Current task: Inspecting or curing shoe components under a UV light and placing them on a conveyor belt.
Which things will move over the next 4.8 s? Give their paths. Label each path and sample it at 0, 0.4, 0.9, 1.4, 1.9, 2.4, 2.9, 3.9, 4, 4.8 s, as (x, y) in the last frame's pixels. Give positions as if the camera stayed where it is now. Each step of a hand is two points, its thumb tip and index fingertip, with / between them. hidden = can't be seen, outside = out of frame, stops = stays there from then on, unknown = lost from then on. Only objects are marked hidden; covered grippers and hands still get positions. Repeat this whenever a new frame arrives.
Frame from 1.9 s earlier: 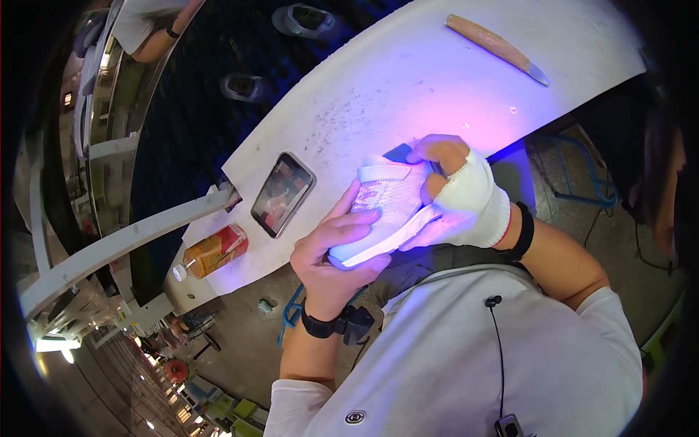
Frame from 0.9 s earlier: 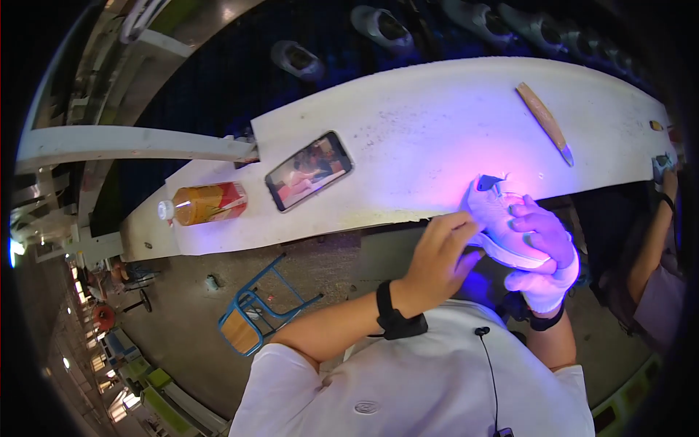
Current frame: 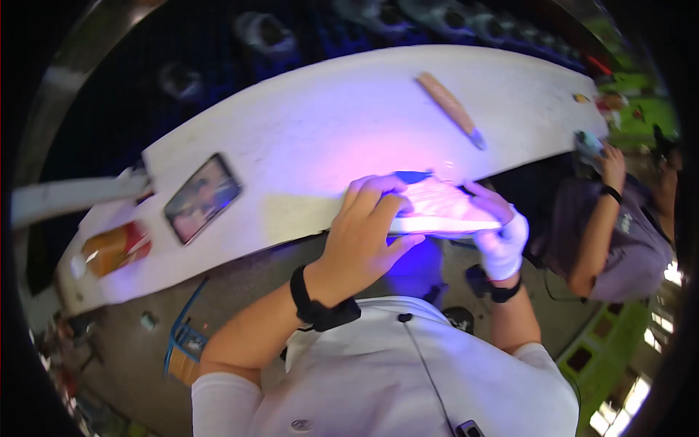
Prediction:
light blue sneaker with white sole: (439, 205) (418, 194) (319, 161) (406, 199) (304, 213) hidden hidden hidden hidden hidden
white shoe sole: hidden hidden hidden hidden hidden hidden hidden (322, 130) (343, 130) (369, 107)
left hand: (417, 243)/(412, 203) (410, 228)/(407, 151) (343, 195)/(313, 156) (409, 244)/(385, 196) (299, 243)/(268, 203) unknown
right hand: (478, 225)/(479, 201) (476, 213)/(422, 143) (338, 92)/(327, 111) (421, 176)/(381, 159) (367, 212)/(379, 152) (420, 144)/(427, 134) (408, 154)/(418, 143) (410, 136)/(412, 115) (414, 136)/(418, 114) (370, 168)/(370, 130)

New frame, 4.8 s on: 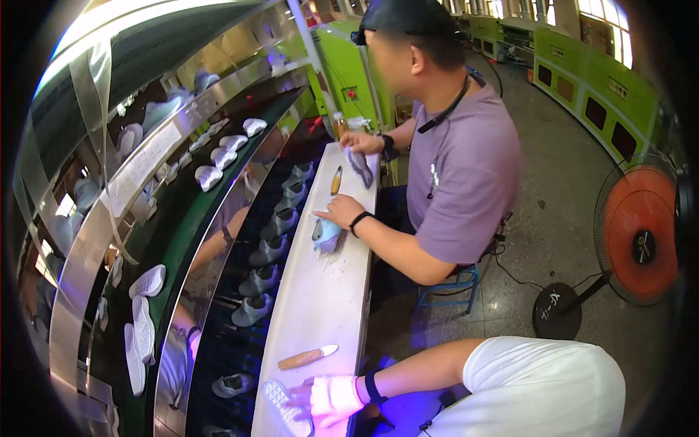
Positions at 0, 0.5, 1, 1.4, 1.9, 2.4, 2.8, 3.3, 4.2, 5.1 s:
light blue shoe upper: hidden hidden outside outside outside outside outside outside outside (332, 414)
white shoe sole: (286, 408) (293, 396) (340, 387) (339, 426) outside outside outside outside (377, 433) (371, 399)
left hand: outside/(213, 432) outside/(325, 427) (307, 435)/(289, 425) outside outside outside outside outside (374, 436)/outside (357, 423)/(325, 415)
right hand: (318, 425)/(298, 415) (316, 414)/(314, 402) (337, 393)/(334, 390) (344, 434)/(342, 414) outside/(345, 436) outside outside outside outside (369, 381)/(363, 366)

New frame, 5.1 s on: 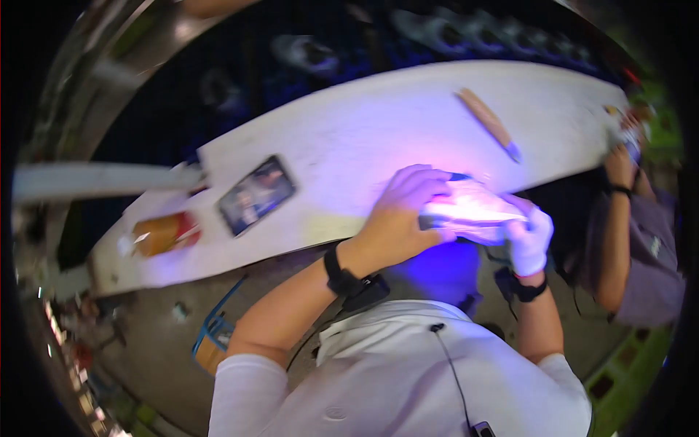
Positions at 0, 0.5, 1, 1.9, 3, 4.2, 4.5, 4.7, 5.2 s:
light blue shoe upper: (464, 200) (416, 188) (391, 156) (390, 232) hidden hidden hidden hidden hidden
white shoe sole: (470, 226) (453, 185) (416, 161) (404, 262) hidden hidden hidden hidden hidden
light blue shoe upper: (218, 90) (218, 90) (218, 90) (218, 90) (218, 90) (218, 90) (218, 90) (218, 90) (282, 101)
white shoe sole: hidden hidden hidden hidden outside outside (224, 38) (434, 152) (417, 179)
left hand: (444, 229)/(442, 184) (431, 233)/(408, 162) (416, 182)/(380, 148) (415, 275)/(391, 213) (122, 4)/outside unknown
right hand: (500, 219)/(503, 199) (436, 176)/(429, 156) (392, 115)/(382, 121) (416, 280)/(423, 192) (471, 163)/(471, 152) (468, 156)/(470, 158) (471, 151)/(471, 143) (451, 147)/(459, 118) (432, 162)/(434, 142)

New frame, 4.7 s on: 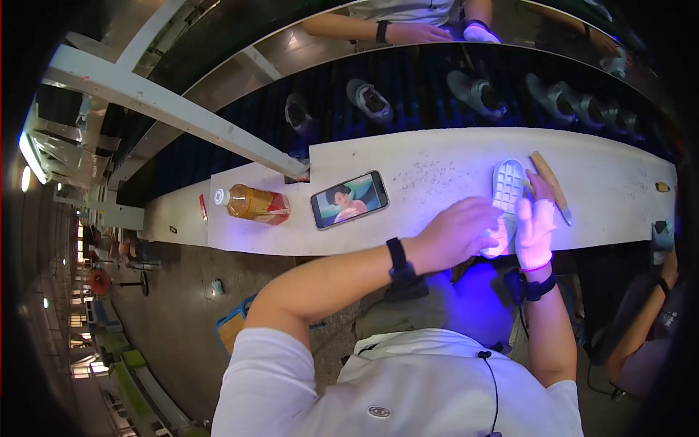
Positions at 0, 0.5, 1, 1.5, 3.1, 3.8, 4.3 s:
light blue shoe upper: (298, 114) (364, 133) (465, 175) (458, 215) (475, 261) (426, 255) (411, 261)
white shoe sole: (503, 205) (484, 227) (503, 212) (515, 210) (475, 301) (417, 287) (406, 291)
left hand: (484, 238)/(490, 222) (290, 107)/(279, 104) (431, 181)/(463, 151) (465, 269)/(488, 256) (473, 314)/(453, 294) (430, 295)/(429, 260) (407, 297)/(405, 268)
right hand: (518, 201)/(529, 177) (500, 212)/(505, 194) (519, 199)/(519, 189) (531, 256)/(539, 244) (477, 305)/(500, 290) (438, 286)/(453, 268) (434, 281)/(450, 264)

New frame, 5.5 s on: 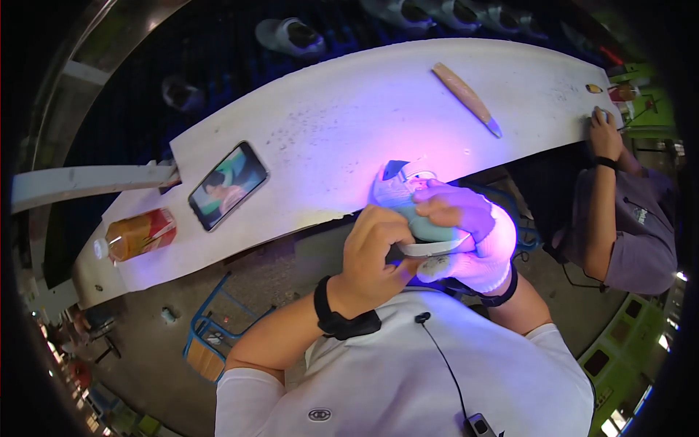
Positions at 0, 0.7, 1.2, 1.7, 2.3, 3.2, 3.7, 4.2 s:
light blue shoe upper: (421, 203) (443, 188) (401, 177) (343, 149) (434, 139) (120, 23) hidden hidden
white shoe sole: (434, 247) (461, 216) (442, 167) (381, 136) (453, 140) (179, 61) hidden hidden
left hand: (426, 255)/(411, 240) (443, 230)/(429, 203) (416, 211)/(394, 130) (374, 183)/(344, 141) (435, 191)/(400, 123) unknown
right hand: (416, 283)/(430, 218) (473, 237)/(482, 195) (445, 193)/(420, 109) (385, 69)/(374, 90) (469, 87)/(418, 90) (442, 130)/(455, 100) (436, 128)/(444, 113) (437, 121)/(442, 112)

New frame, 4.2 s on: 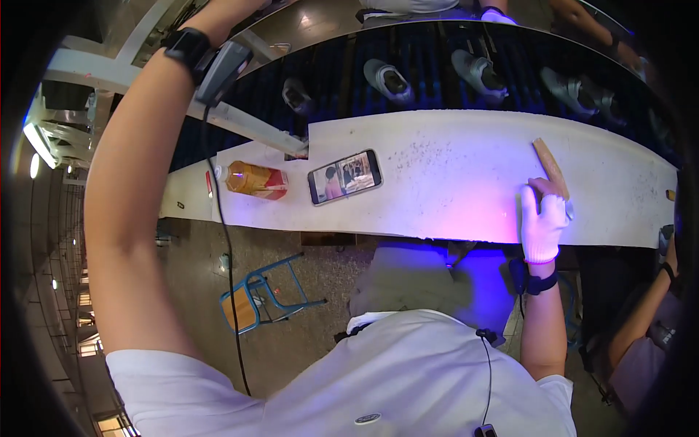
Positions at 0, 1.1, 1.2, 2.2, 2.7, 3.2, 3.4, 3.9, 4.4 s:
light blue shoe upper: (297, 96) (297, 96) (297, 96) (297, 96) (348, 122) (456, 193) (450, 217) (455, 208) (472, 232)
white shoe sole: hidden outside outside hidden hidden hidden (489, 3) (540, 248) (494, 264)
left hand: outside outside outside (379, 77)/(373, 82) (289, 96)/(273, 97) (436, 190)/(458, 178) (451, 250)/(473, 237) (492, 230)/(497, 189) (480, 251)/(480, 243)
right hand: (528, 190)/(534, 183) (508, 155)/(523, 130) (505, 120)/(526, 89) outside unknown

